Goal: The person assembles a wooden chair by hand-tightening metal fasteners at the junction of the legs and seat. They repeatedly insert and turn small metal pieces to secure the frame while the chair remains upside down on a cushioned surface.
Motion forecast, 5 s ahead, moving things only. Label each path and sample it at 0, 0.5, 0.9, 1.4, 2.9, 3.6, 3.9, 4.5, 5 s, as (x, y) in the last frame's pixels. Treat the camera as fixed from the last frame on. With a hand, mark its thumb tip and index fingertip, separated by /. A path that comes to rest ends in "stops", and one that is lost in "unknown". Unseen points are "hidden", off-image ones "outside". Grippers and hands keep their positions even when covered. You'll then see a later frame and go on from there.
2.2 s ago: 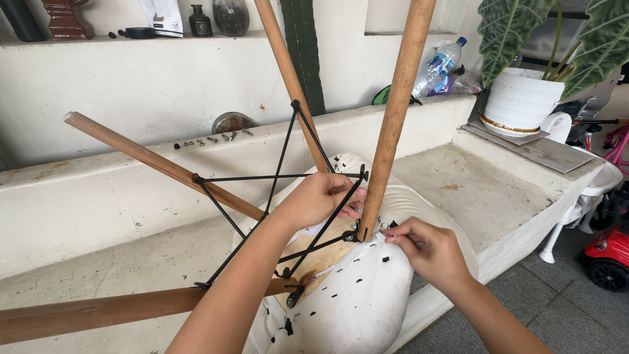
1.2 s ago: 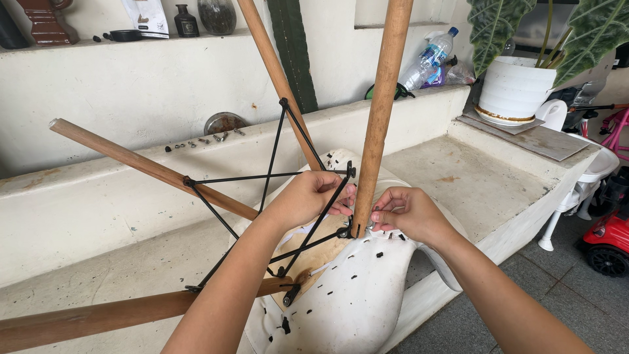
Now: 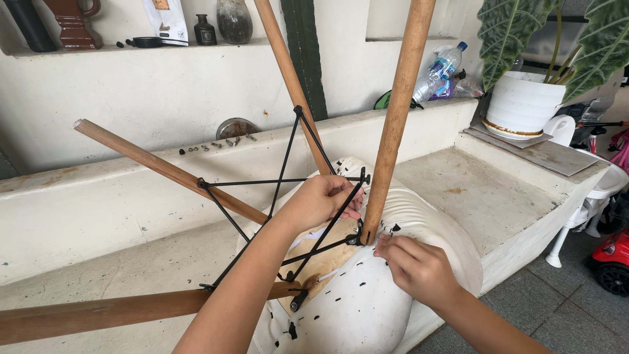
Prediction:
small metal hex key: (379, 240) (382, 235) (381, 229) (380, 228) (380, 237) (387, 227) (391, 222) (382, 235) (386, 231)
right hand: (387, 250)/(386, 254) (388, 236)/(389, 233) (382, 225)/(386, 223) (388, 227)/(385, 224) (380, 227)/(386, 227) (393, 230)/(402, 235) (402, 224)/(395, 222) (383, 238)/(388, 236) (384, 242)/(387, 236)

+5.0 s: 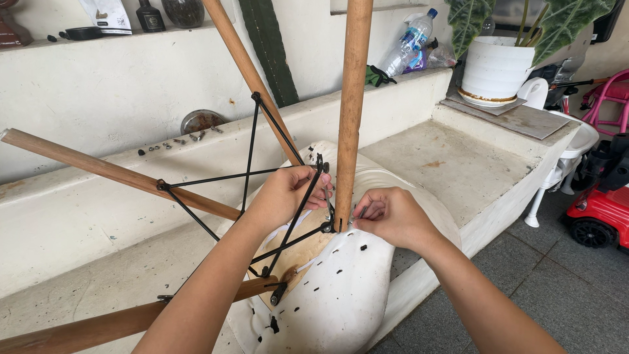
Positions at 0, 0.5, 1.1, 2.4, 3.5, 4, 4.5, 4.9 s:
small metal hex key: (358, 215) (357, 209) (356, 208) (350, 234) (356, 217) (352, 217) (350, 234) (354, 231)
right hand: (357, 226)/(360, 220) (354, 223)/(358, 205) (354, 221)/(361, 207) (355, 240)/(355, 243) (360, 206)/(362, 204) (358, 212)/(360, 210) (352, 244)/(356, 247) (359, 244)/(359, 245)

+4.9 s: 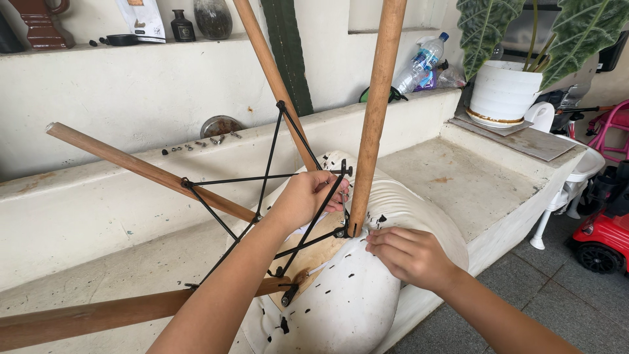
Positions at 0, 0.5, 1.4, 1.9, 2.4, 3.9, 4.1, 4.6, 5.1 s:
small metal hex key: (369, 236) (362, 241) (369, 221) (370, 214) (367, 214) (366, 235) (363, 242) (371, 225) (371, 223)
right hand: (373, 249)/(373, 250) (366, 251)/(365, 255) (371, 213)/(374, 211) (367, 226)/(372, 214) (363, 227)/(371, 213) (366, 251)/(364, 250) (367, 260)/(366, 258) (377, 217)/(377, 215) (373, 213)/(374, 211)

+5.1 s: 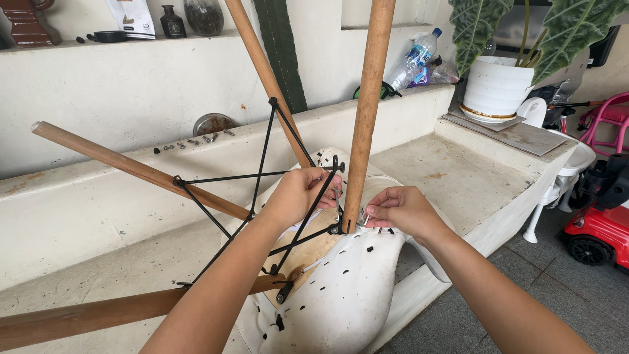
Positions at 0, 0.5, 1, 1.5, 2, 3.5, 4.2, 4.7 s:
small metal hex key: (367, 219) (364, 217) (363, 217) (363, 218) (362, 214) (362, 233) (363, 215) (363, 218)
right hand: (368, 209)/(370, 207) (367, 212)/(370, 207) (368, 216)/(367, 208) (369, 219)/(366, 207) (368, 225)/(365, 207) (368, 253)/(364, 255) (368, 212)/(374, 207) (369, 214)/(379, 208)

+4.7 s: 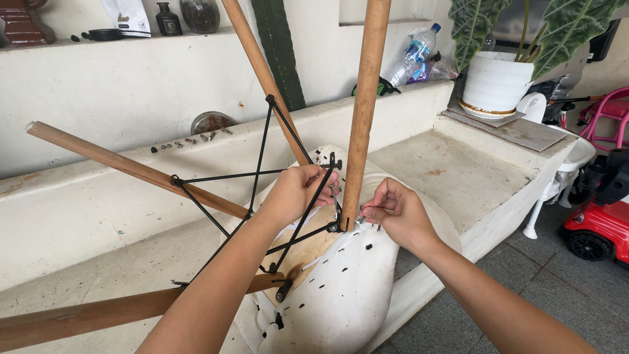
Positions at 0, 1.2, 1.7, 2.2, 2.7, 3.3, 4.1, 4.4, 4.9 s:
small metal hex key: (361, 215) (360, 229) (361, 230) (361, 219) (361, 213) (360, 212) (359, 222) (356, 224) (357, 227)
right hand: (367, 211)/(377, 205) (358, 244)/(362, 248) (357, 248)/(370, 254) (368, 213)/(371, 211) (366, 208)/(366, 204) (360, 218)/(365, 208) (358, 224)/(365, 224) (364, 238)/(363, 241) (363, 233)/(360, 236)

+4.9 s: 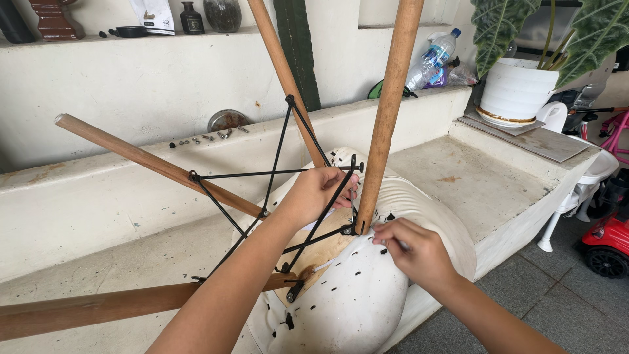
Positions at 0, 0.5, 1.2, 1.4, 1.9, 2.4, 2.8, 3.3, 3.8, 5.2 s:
small silver wrench: (352, 203) (350, 203) (334, 203) (340, 203) (347, 199) (348, 202) (353, 208) (353, 206) (356, 207) (355, 201)
left hand: (356, 177)/(353, 190) (345, 172)/(347, 186) (339, 177)/(329, 183) (340, 176)/(330, 185) (347, 181)/(339, 187) (355, 183)/(348, 191) (362, 184)/(354, 204) (356, 181)/(348, 210) (364, 188)/(349, 210) (356, 179)/(352, 210)
right hand: (381, 237)/(377, 240) (378, 226)/(381, 224) stops

